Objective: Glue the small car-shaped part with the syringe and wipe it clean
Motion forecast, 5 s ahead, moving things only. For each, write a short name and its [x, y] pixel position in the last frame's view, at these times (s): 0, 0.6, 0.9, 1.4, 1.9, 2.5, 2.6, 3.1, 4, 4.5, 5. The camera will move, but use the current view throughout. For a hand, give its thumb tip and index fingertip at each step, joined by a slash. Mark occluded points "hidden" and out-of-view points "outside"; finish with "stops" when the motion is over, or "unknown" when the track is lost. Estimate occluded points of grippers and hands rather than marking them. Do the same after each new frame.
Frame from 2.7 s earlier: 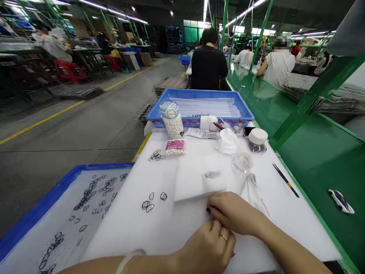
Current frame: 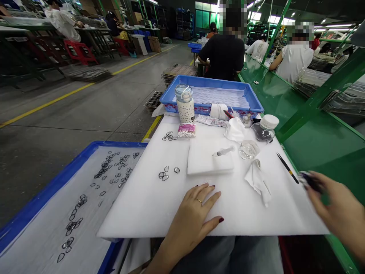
black and white toy car: [311, 181] [211, 201] [218, 202] [224, 211] [226, 200] [226, 197] [225, 197] [226, 198] [227, 203] [228, 208] [226, 204]
clear plastic glue syringe: [223, 152] [223, 152] [225, 154] [238, 160] [263, 183] [259, 184] [261, 185] [262, 187] [270, 179] [222, 153] [222, 153]
left hand: [219, 216]/[220, 193] [220, 217]/[215, 190] [221, 219]/[225, 197] [224, 222]/[228, 199] [226, 206]/[227, 194] [231, 204]/[227, 195] [231, 203]/[227, 195] [231, 203]/[226, 195] [230, 207]/[227, 195] [222, 217]/[232, 201] [171, 189]/[176, 184]
right hand: [293, 190]/[289, 175] [231, 164]/[231, 153] [214, 156]/[212, 156] [229, 162]/[224, 157] [244, 174]/[241, 188] [278, 168]/[256, 199] [277, 167]/[257, 199] [281, 172]/[255, 198] [269, 154]/[256, 188] [265, 155]/[262, 162] [267, 160]/[266, 167]

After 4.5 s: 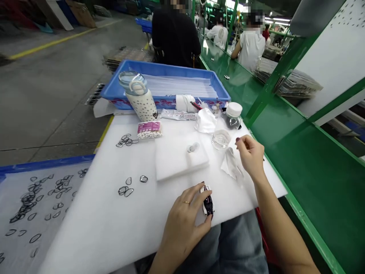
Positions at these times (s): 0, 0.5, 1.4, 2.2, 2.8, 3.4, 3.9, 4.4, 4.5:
white wiping cloth: [232, 164] [235, 164] hidden [239, 125] [240, 130] [246, 119] [245, 155] [188, 203] [194, 208]
small black-rimmed clear window piece: [129, 193] hidden hidden [159, 210] [172, 209] [190, 208] [194, 203] hidden hidden
left hand: [203, 211]/[210, 193] [137, 203]/[145, 195] [153, 199]/[154, 198] [158, 210]/[164, 209] unknown

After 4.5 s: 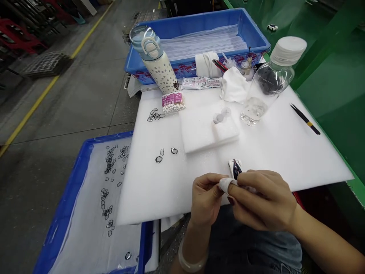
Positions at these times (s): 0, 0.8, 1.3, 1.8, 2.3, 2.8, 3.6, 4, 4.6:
black and white toy car: [236, 170] [236, 170] [236, 174] [236, 174] [236, 174] [239, 178] stops
white wiping cloth: [227, 184] [258, 175] [257, 178] [256, 177] [256, 176] [256, 178] [246, 181] [278, 144] [278, 144]
left hand: [228, 186]/[224, 181] [232, 185]/[233, 179] [237, 179]/[236, 169] [235, 179]/[235, 169] [234, 180]/[236, 169] [241, 178]/[239, 166] [231, 176]/[240, 166] stops
right hand: [236, 193]/[229, 193] [255, 174]/[249, 173] [247, 176]/[245, 174] [245, 175]/[244, 174] [245, 175]/[244, 173] [258, 182]/[252, 180] [248, 187]/[244, 189] [257, 172]/[260, 163] [248, 181]/[249, 177]

